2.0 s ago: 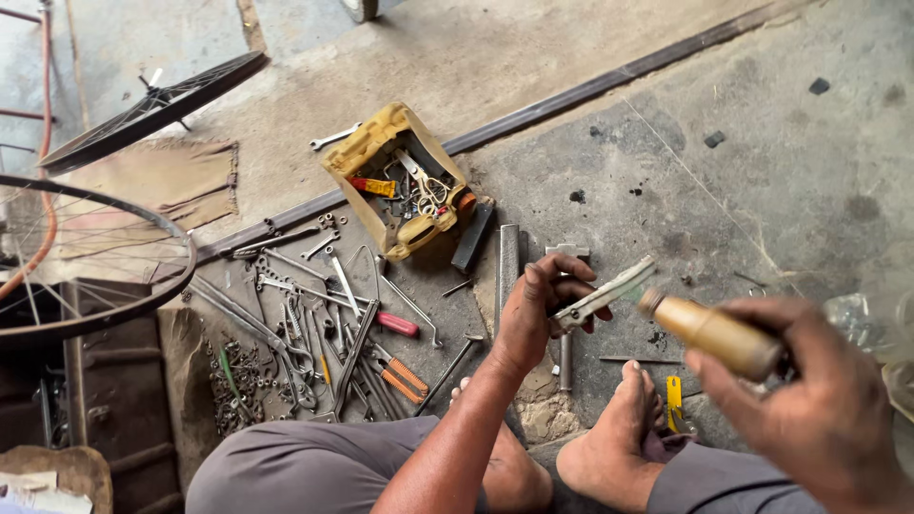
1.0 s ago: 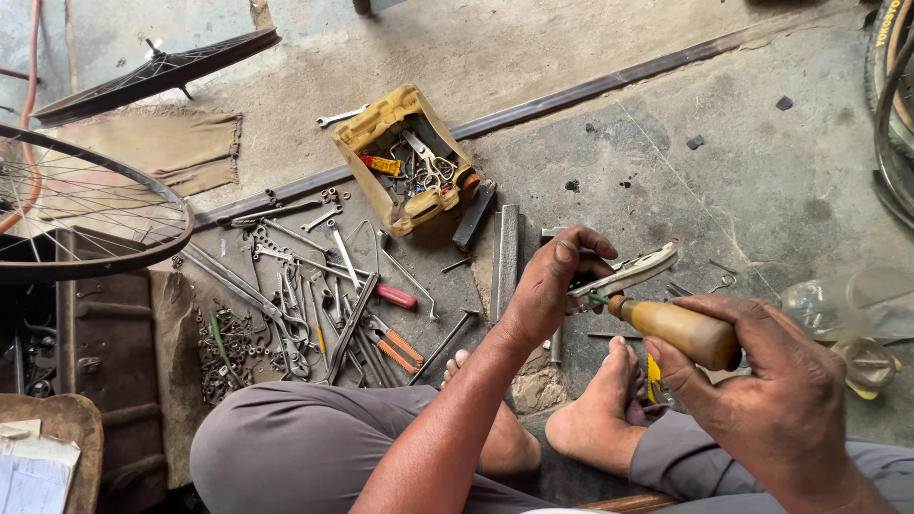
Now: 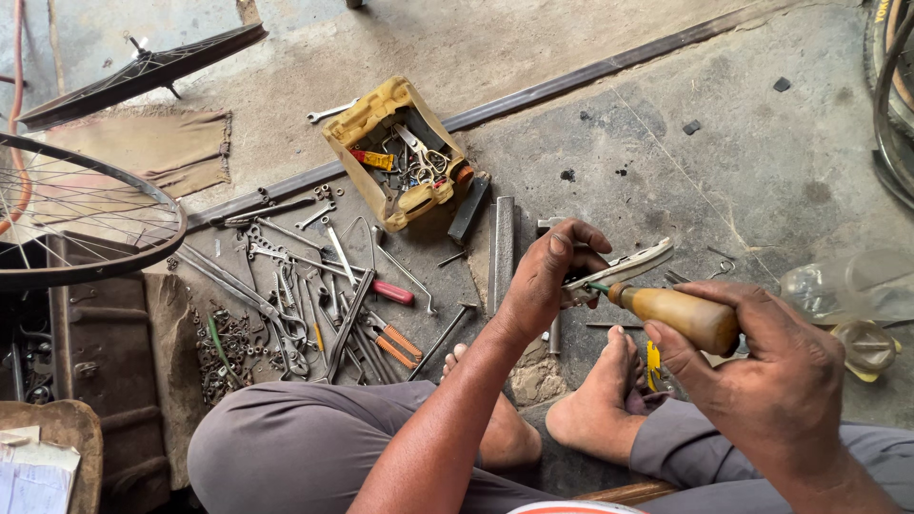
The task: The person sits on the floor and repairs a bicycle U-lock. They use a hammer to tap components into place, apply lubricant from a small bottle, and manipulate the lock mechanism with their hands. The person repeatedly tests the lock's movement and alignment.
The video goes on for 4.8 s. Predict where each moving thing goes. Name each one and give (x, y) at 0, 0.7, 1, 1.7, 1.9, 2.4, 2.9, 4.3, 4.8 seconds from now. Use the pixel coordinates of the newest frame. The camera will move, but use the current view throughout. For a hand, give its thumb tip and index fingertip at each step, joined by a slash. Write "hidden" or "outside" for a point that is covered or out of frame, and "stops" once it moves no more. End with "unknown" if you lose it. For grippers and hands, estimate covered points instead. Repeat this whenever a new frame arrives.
silver ring-shaped bicycle lock: (620, 270) (623, 273) (622, 272) (619, 269) (608, 269) (593, 289) (608, 289) (606, 332) (629, 337)
small amber oil bottle with green nozzle: (677, 317) (679, 315) (682, 316) (717, 287) (768, 215) (729, 243) (711, 243) stops
left hand: (555, 243)/(601, 248) (556, 242)/(602, 252) (551, 238)/(599, 253) (535, 226)/(593, 249) (545, 225)/(588, 247) (609, 312)/(594, 280) (588, 243)/(602, 268) (610, 278)/(630, 306) (608, 274)/(634, 306)
right hand: (653, 331)/(691, 290) (652, 332)/(691, 291) (657, 333)/(694, 292) (697, 313)/(732, 280) (735, 251)/(777, 219) (705, 259)/(739, 249) (687, 320)/(701, 312) (628, 346)/(619, 328) (654, 335)/(659, 319)

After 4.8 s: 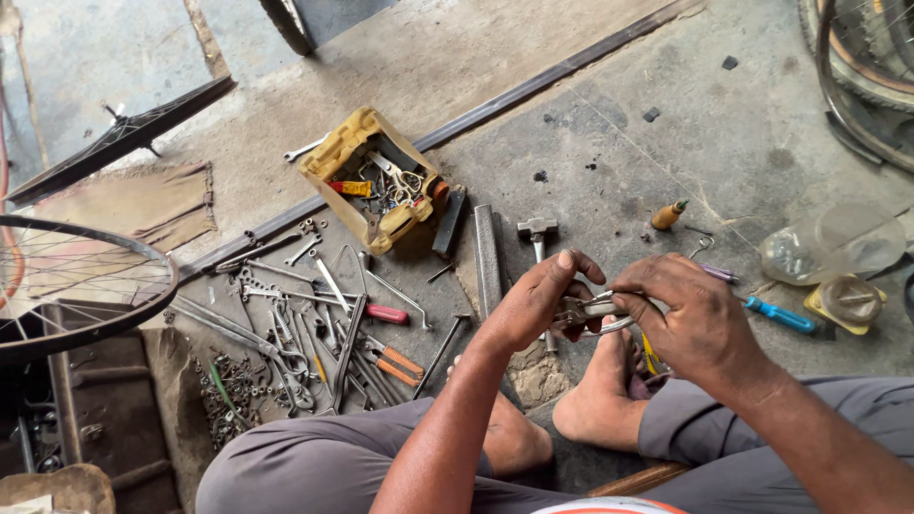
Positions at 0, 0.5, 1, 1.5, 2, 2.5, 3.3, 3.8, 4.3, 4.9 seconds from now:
silver ring-shaped bicycle lock: (594, 310) (597, 315) (591, 318) (590, 317) (592, 316) (591, 317) (588, 314) (586, 312) (583, 265) (592, 293)
left hand: (565, 253)/(597, 281) (583, 266)/(595, 288) (600, 272)/(597, 287) (593, 269)/(595, 294) (592, 273)/(594, 295) (591, 271)/(596, 294) (580, 263)/(590, 290) (566, 257)/(586, 282) (519, 238)/(563, 240) (533, 234)/(574, 263)
right hand: (615, 303)/(618, 288) (606, 312)/(611, 297) (600, 302)/(618, 303) (617, 324)/(608, 310) (604, 316)/(613, 303) (605, 312)/(622, 309) (603, 309)/(619, 302) (603, 310)/(600, 283) (557, 326)/(593, 280) (601, 332)/(627, 276)

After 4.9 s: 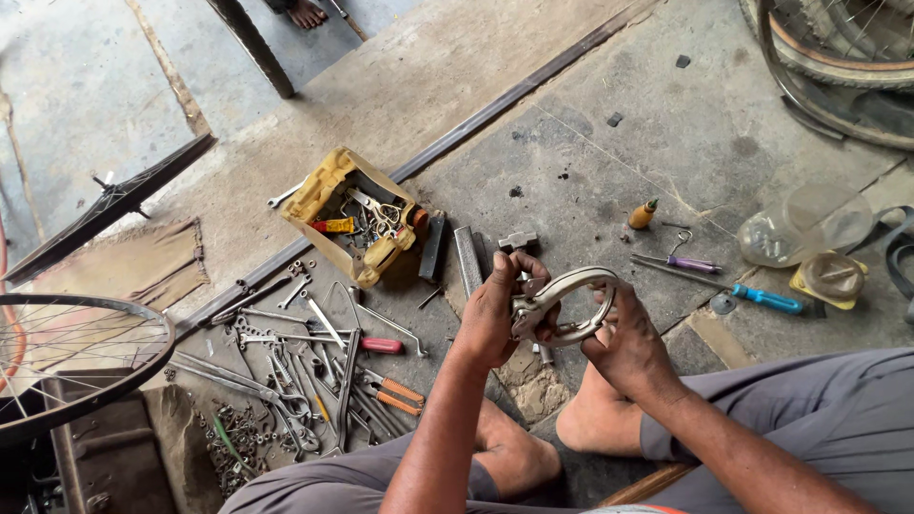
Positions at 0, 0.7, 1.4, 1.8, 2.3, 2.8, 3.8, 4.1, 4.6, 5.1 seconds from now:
silver ring-shaped bicycle lock: (566, 304) (545, 281) (559, 285) (566, 287) (572, 289) (564, 283) (561, 302) (555, 297) (550, 295) (553, 302)
left hand: (496, 255)/(541, 277) (499, 264)/(517, 261) (510, 261)/(531, 274) (521, 262)/(546, 273) (528, 265)/(555, 284) (513, 268)/(548, 265) (497, 262)/(549, 270) (475, 256)/(532, 260) (446, 262)/(511, 257) (451, 266)/(518, 262)
right hand: (584, 340)/(599, 282) (586, 330)/(601, 282) (567, 345)/(568, 323) (574, 346)/(575, 324) (605, 318)/(602, 319) (557, 359)/(559, 342) (586, 337)/(591, 281) (580, 339)/(584, 283) (585, 345)/(587, 279) (597, 342)/(598, 278)

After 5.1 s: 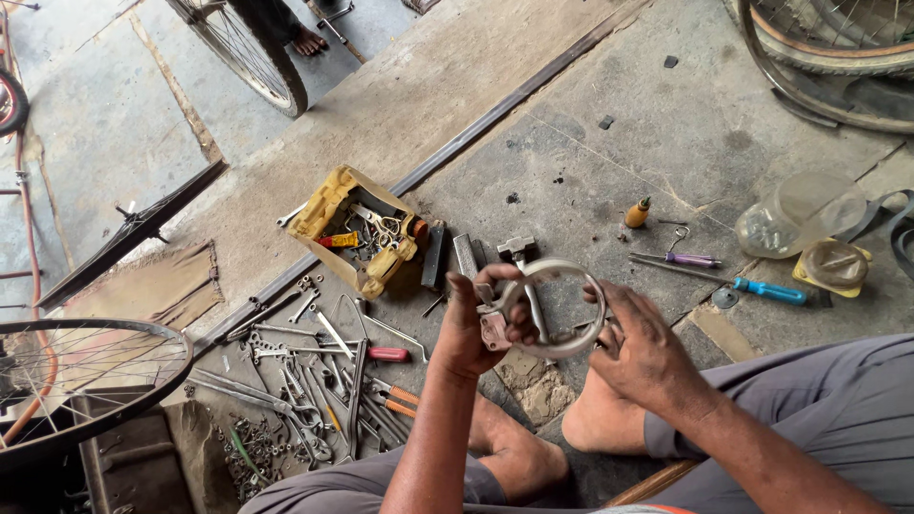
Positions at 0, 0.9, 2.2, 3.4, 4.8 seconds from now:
silver ring-shaped bicycle lock: (550, 308) (557, 312) (559, 298) (479, 359) (360, 460)
left hand: (447, 277)/(513, 270) (456, 280)/(522, 276) (519, 283)/(496, 258) (463, 310)/(462, 331) (307, 429)/(335, 444)
right hand: (597, 347)/(594, 282) (596, 343)/(593, 293) (599, 299)/(600, 290) (667, 333)/(674, 326) (653, 320)/(662, 306)

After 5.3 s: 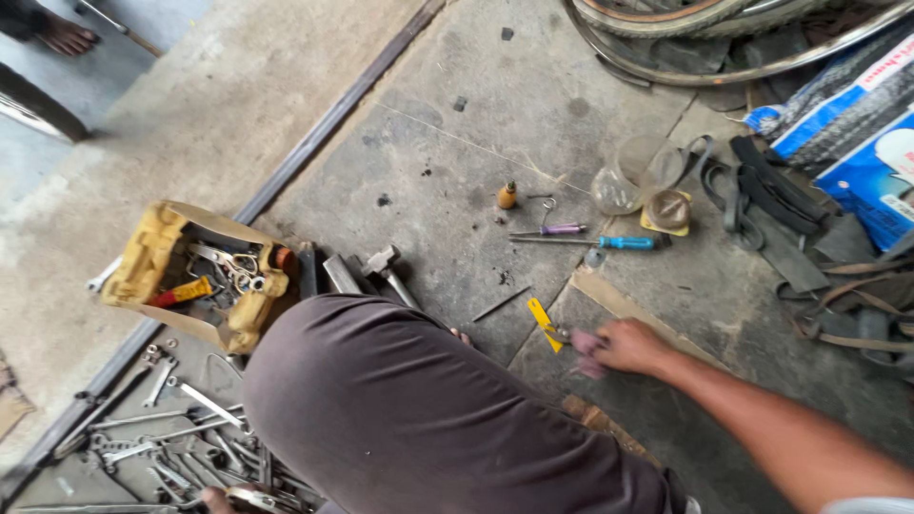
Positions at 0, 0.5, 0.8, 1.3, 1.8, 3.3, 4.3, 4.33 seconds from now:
silver ring-shaped bicycle lock: (257, 501) (297, 445) (305, 509) outside outside outside outside outside
metal pliers: hidden hidden hidden (494, 396) (468, 420) (490, 423) (482, 438) (483, 438)
left hand: (193, 471)/(256, 464) (193, 423)/(245, 426) (205, 463)/(263, 472) (286, 476)/(312, 486) (363, 464)/(359, 471) (412, 456)/(406, 475) (380, 458)/(387, 477) (381, 457)/(388, 477)
right hand: (603, 356)/(613, 351) (487, 328)/(483, 304) (477, 321)/(468, 295) (522, 414)/(489, 390) (527, 398)/(456, 385) (510, 427)/(493, 396) (508, 431)/(500, 414) (508, 430)/(500, 413)

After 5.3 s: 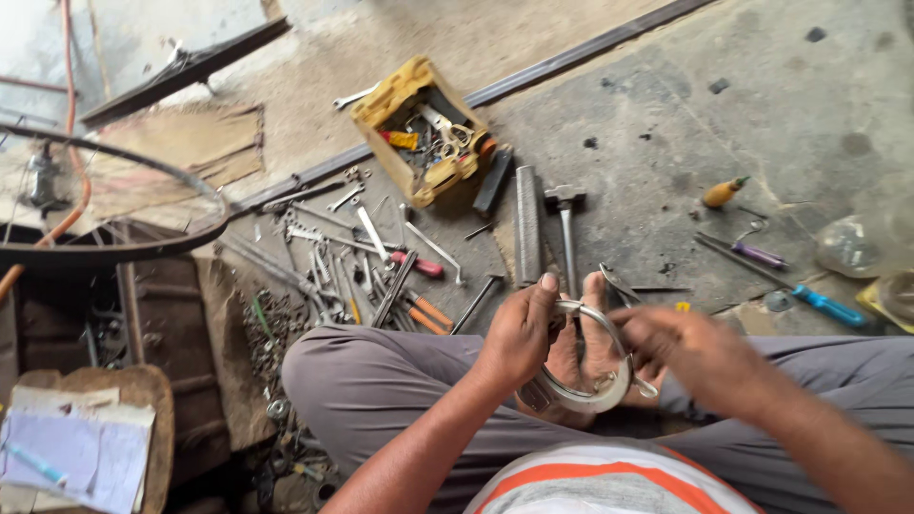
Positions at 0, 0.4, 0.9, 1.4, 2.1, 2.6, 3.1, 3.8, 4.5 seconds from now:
silver ring-shaped bicycle lock: (580, 357) (613, 375) (593, 324) (562, 303) (568, 299) (575, 284) (520, 234) (506, 229) (499, 242)
small steel hammer: (567, 236) (567, 236) (567, 236) (567, 236) (567, 236) (567, 236) (567, 236) (572, 190) (525, 240)
left hand: (550, 277)/(559, 323) (591, 295)/(610, 303) (508, 309)/(546, 298) (478, 299)/(532, 304) (472, 294)/(531, 278) (541, 287)/(528, 257) (517, 261)/(522, 246) (496, 252)/(500, 240) (497, 257)/(497, 247)
right hand: (624, 332)/(620, 320) (607, 372)/(620, 376) (657, 296)/(631, 303) (635, 329)/(621, 315) (630, 341)/(632, 313) (609, 316)/(622, 305) (606, 253)/(616, 246) (567, 212)/(574, 217) (549, 277)/(555, 237)

